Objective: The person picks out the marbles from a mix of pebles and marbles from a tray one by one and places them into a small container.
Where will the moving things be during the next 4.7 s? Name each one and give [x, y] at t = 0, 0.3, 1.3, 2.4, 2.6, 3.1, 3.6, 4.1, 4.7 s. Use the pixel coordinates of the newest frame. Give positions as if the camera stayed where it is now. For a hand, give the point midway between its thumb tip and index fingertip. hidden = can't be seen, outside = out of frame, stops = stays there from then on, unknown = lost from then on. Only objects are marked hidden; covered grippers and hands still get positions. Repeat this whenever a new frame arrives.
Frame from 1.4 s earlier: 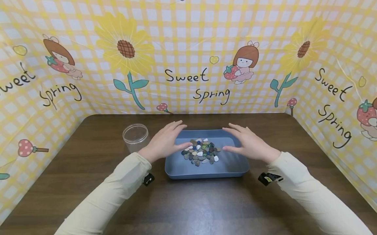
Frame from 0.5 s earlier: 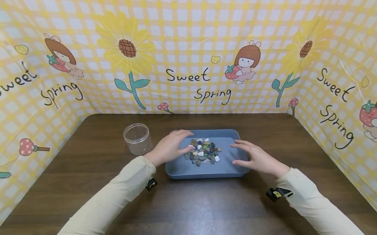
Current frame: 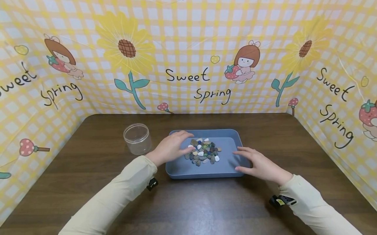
left hand: [188, 142] [189, 143] [197, 143] [202, 148] [202, 147] [203, 144] [204, 147] [202, 152] [200, 154]

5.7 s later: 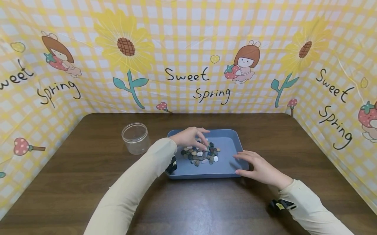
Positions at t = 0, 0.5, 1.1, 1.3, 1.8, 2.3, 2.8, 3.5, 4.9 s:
green glass marble: [208, 148] [206, 144] [203, 140] [201, 140] [196, 136] [189, 132] [176, 125] [151, 120] [139, 130]
left hand: [201, 148] [198, 144] [195, 141] [193, 140] [188, 137] [182, 133] [170, 125] [145, 121] [134, 130]

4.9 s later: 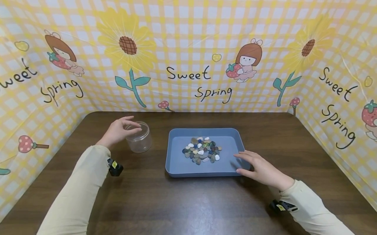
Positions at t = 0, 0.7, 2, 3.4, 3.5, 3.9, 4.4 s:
green glass marble: [141, 128] [145, 148] stops
left hand: [135, 129] [135, 129] [172, 122] [188, 133] [189, 134] [188, 140] [187, 145]

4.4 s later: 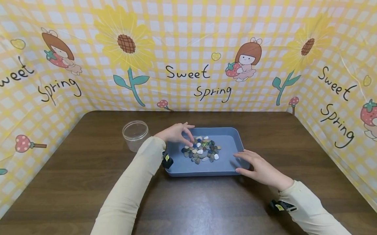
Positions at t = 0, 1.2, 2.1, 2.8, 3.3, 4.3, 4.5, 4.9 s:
clear glass marble: [191, 151] [191, 151] [191, 150] [190, 150] [191, 149] [198, 135] [197, 133] [196, 129]
left hand: [186, 144] [186, 150] [184, 151] [183, 151] [184, 150] [191, 136] [190, 134] [189, 131]

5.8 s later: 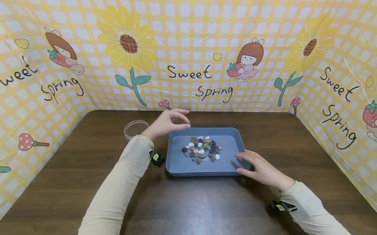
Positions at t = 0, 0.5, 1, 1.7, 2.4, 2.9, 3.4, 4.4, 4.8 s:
clear glass marble: [190, 124] [180, 122] [169, 120] [151, 120] [145, 125] [145, 127] hidden hidden hidden
left hand: [183, 125] [173, 123] [163, 120] [145, 121] [139, 126] [140, 127] [140, 129] [160, 123] [174, 123]

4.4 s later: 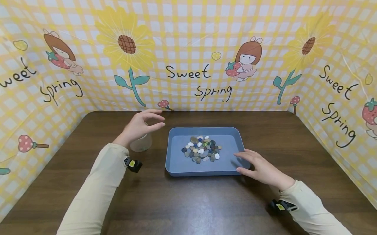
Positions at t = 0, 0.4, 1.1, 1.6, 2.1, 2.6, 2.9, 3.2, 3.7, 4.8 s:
left hand: [159, 123] [173, 123] [193, 125] [200, 130] [204, 137] [204, 142] [205, 145] [204, 148] stops

